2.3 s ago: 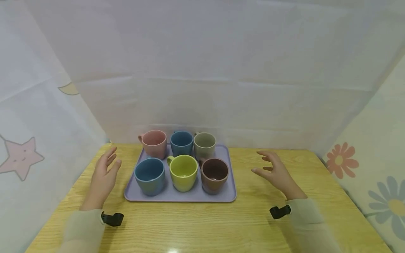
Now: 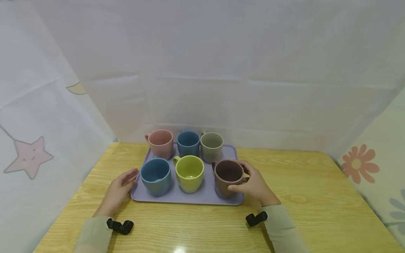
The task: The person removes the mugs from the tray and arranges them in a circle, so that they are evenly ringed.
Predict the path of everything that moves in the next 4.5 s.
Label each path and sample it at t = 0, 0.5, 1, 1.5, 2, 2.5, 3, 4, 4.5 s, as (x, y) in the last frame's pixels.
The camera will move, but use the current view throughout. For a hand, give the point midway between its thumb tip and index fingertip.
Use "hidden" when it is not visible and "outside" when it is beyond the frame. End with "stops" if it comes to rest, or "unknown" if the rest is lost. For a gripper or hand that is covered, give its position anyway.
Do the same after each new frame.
brown mug: (228, 179) (251, 168) (272, 160) (287, 159) (298, 157) stops
right hand: (224, 174) (248, 163) (271, 156) (286, 155) (298, 151) (301, 150) (301, 151) (254, 151) (203, 165)

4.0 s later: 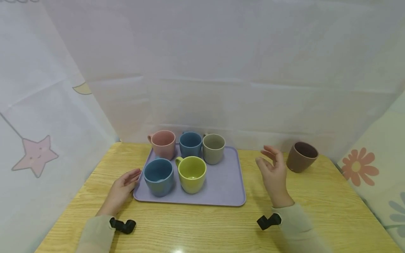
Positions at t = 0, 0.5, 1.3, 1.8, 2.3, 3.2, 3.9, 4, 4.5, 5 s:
lime green mug: (192, 175) (192, 175) (192, 175) (192, 175) (194, 176) (206, 173) (229, 167) (234, 167) (258, 163) (271, 163)
right hand: (256, 152) (205, 165) (190, 169) (190, 170) (191, 171) (205, 164) (229, 157) (233, 157) (259, 154) (273, 155)

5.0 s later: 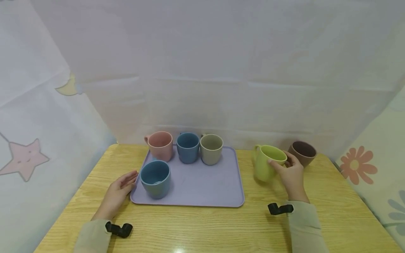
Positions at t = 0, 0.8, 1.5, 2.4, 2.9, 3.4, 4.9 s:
lime green mug: (269, 163) (275, 164) (277, 164) (280, 161) stops
right hand: (271, 155) (278, 157) (278, 158) (282, 157) (283, 158) (288, 153) (211, 145)

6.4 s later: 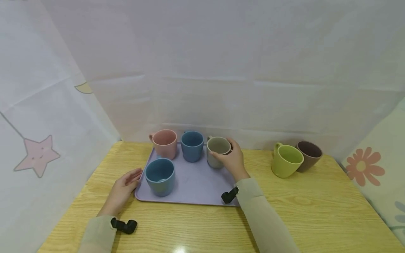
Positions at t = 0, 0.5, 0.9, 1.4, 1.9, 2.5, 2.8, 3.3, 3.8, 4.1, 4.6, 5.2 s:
grey-beige mug: (218, 152) (224, 158) (233, 159) (251, 164) (264, 171) (274, 177) (275, 179) (279, 179) stops
right hand: (213, 145) (219, 150) (230, 150) (247, 156) (260, 162) (270, 169) (273, 170) (276, 172) (278, 171) (280, 171) (277, 168) (223, 163)

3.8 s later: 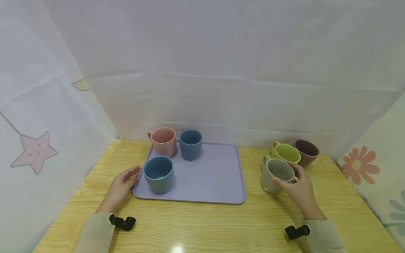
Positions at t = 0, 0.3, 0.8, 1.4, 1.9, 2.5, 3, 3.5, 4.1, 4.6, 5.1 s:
blue mug: (159, 174) (159, 174) (159, 174) (159, 174) (159, 174) (159, 174) (159, 174) (160, 175) (169, 177) (188, 175) (213, 166)
right hand: (276, 170) (277, 170) (275, 167) (221, 161) (183, 166) (160, 168) (155, 168) (155, 169) (163, 171) (183, 167) (209, 159)

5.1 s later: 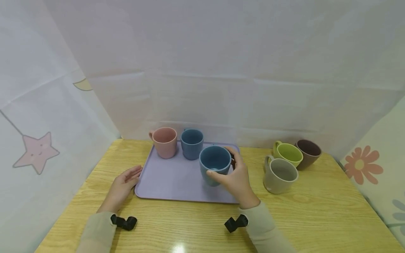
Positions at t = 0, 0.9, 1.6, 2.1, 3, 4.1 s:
blue mug: (215, 166) (272, 152) (319, 153) (331, 162) (330, 172) (326, 175)
right hand: (210, 159) (272, 143) (320, 145) (335, 153) (329, 163) (327, 167)

